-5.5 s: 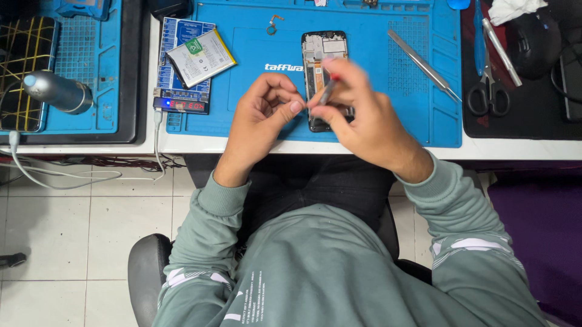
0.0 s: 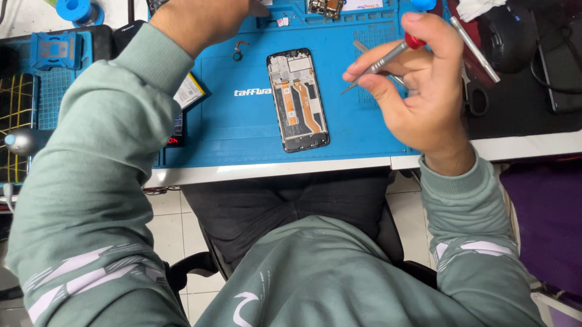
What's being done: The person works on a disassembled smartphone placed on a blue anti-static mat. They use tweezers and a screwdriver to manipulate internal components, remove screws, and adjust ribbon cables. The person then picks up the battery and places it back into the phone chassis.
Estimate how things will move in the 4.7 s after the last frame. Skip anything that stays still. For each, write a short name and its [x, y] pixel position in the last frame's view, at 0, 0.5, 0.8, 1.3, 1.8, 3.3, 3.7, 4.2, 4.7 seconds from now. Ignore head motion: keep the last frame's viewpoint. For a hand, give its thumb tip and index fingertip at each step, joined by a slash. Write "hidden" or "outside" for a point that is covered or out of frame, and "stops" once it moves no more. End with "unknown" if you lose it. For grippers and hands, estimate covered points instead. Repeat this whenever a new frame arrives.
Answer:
precision screwdriver with red cap: [382, 63] [381, 61] [375, 61] [383, 74] [361, 85] hidden [307, 122] [305, 102] [325, 90]
right hand: [362, 75]/[408, 28] [360, 74]/[408, 24] [358, 72]/[407, 20] [359, 87]/[436, 37] [342, 99]/[397, 47] [316, 131]/[310, 115] [304, 141]/[305, 111] [300, 120]/[294, 95] [315, 112]/[325, 70]

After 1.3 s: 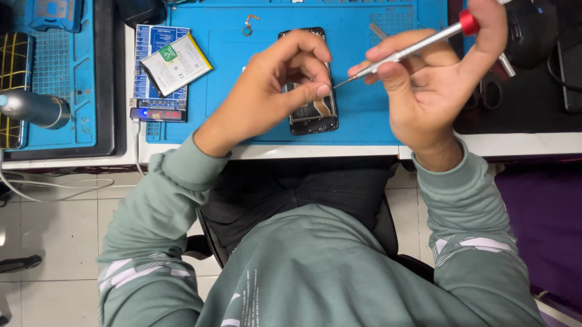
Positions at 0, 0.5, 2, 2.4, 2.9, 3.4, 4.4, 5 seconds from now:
precision screwdriver with red cap: [409, 51] [386, 61] hidden [322, 100] [324, 78] [344, 67] [347, 79] [368, 79]
left hand: [328, 90]/[327, 63] [325, 102]/[322, 83] [267, 108]/[281, 92] [261, 99]/[267, 85] [242, 21]/outside outside outside [311, 70]/[304, 46]
right hand: [381, 64]/[473, 12] [362, 77]/[434, 18] [330, 111]/[328, 92] [317, 121]/[322, 87] [315, 97]/[315, 67] [329, 91]/[348, 44] [337, 101]/[358, 51] [348, 99]/[396, 42]

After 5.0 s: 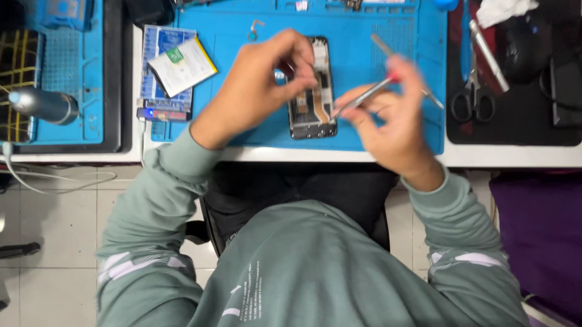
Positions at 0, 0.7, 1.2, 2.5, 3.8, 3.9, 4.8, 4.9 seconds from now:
precision screwdriver with red cap: [366, 94] [368, 88] [348, 96] [354, 107] [348, 100] [344, 104] [359, 98] [381, 86]
white USB cable: [143, 150] [143, 150] [143, 150] hidden [141, 136] [141, 137] [135, 146] [135, 146]
left hand: [312, 83]/[307, 61] [331, 121]/[331, 98] [328, 125]/[335, 105] [200, 128]/[212, 123] [143, 135]/[131, 132] [143, 137]/[131, 132] [126, 85]/[123, 82] [127, 85]/[125, 83]
right hand: [347, 111]/[392, 63] [340, 102]/[382, 53] [337, 112]/[352, 66] [337, 115]/[353, 85] [329, 116]/[339, 81] [334, 119]/[337, 88] [343, 105]/[353, 77] [362, 95]/[373, 66]

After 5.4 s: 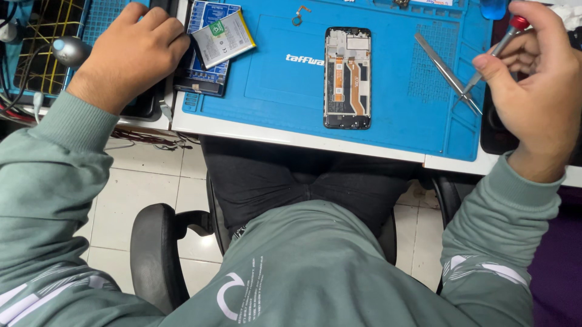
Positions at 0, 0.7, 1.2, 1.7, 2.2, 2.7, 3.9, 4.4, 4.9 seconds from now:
precision screwdriver with red cap: [494, 55] [480, 84] [480, 84] [480, 84] [480, 84] [480, 84] hidden hidden hidden
opened smartphone chassis: [347, 78] [347, 78] [350, 83] [357, 103] [349, 97] [342, 97] [313, 64] [341, 37] [353, 47]
white phone battery with yellow edge: [224, 38] [235, 38] [246, 54] [356, 105] [363, 99] [360, 96] [407, 54] stops
phone motherboard: [401, 3] [401, 3] [401, 3] [401, 3] [401, 3] [401, 3] [401, 3] outside outside
left hand: [173, 45]/[175, 41] [231, 61]/[233, 5] [240, 83]/[245, 11] [342, 128]/[371, 61] [316, 107]/[328, 48] [302, 111]/[308, 66] [273, 69]/[258, 6] outside [353, 27]/outside
right hand: [484, 60]/[514, 25] [349, 107]/[393, 49] [362, 125]/[374, 51] [367, 144]/[383, 56] [371, 123]/[382, 61] [367, 117]/[369, 68] unknown

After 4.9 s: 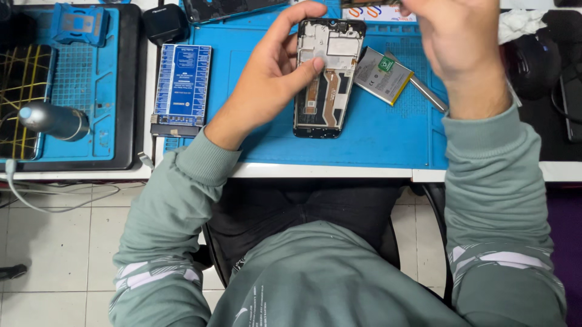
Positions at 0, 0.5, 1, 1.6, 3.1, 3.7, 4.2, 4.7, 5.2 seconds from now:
phone motherboard: [350, 20] [340, 14] [327, 29] [321, 42] [325, 43] [326, 47] [323, 47] [317, 43] [317, 40]
left hand: [323, 66]/[318, 15] [322, 77]/[312, 11] [321, 76]/[311, 14] [316, 78]/[310, 23] [303, 58]/[302, 17] [302, 63]/[305, 25] [298, 53]/[304, 26] [294, 48]/[298, 19] [291, 40]/[297, 21]

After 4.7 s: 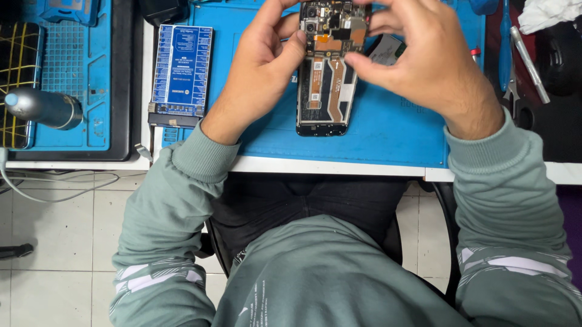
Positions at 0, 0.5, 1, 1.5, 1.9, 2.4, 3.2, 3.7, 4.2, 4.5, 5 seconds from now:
opened smartphone chassis: [328, 69] [328, 66] [324, 72] [321, 75] [328, 81] [330, 80] [328, 75] [335, 78] [337, 78] [340, 77] [338, 82]
phone motherboard: [333, 29] [332, 26] [325, 31] [325, 36] [338, 45] [334, 39] [326, 34] [334, 36] [337, 35] [339, 35] [328, 35]
left hand: [305, 34]/outside [301, 24]/[309, 2] [332, 37]/outside [330, 42]/[317, 13] [349, 54]/[334, 13] [338, 50]/[326, 8] [328, 42]/[313, 15] [321, 38]/[321, 12] [312, 47]/[323, 11] [318, 55]/[327, 15] [330, 45]/[321, 8]
right hand: [354, 60]/[364, 1] [355, 56]/[365, 4] [357, 30]/[359, 15] [369, 27]/[353, 11] [360, 21]/[358, 22] [355, 55]/[348, 7] [331, 63]/outside [327, 69]/outside [330, 65]/outside [331, 64]/outside [345, 60]/outside

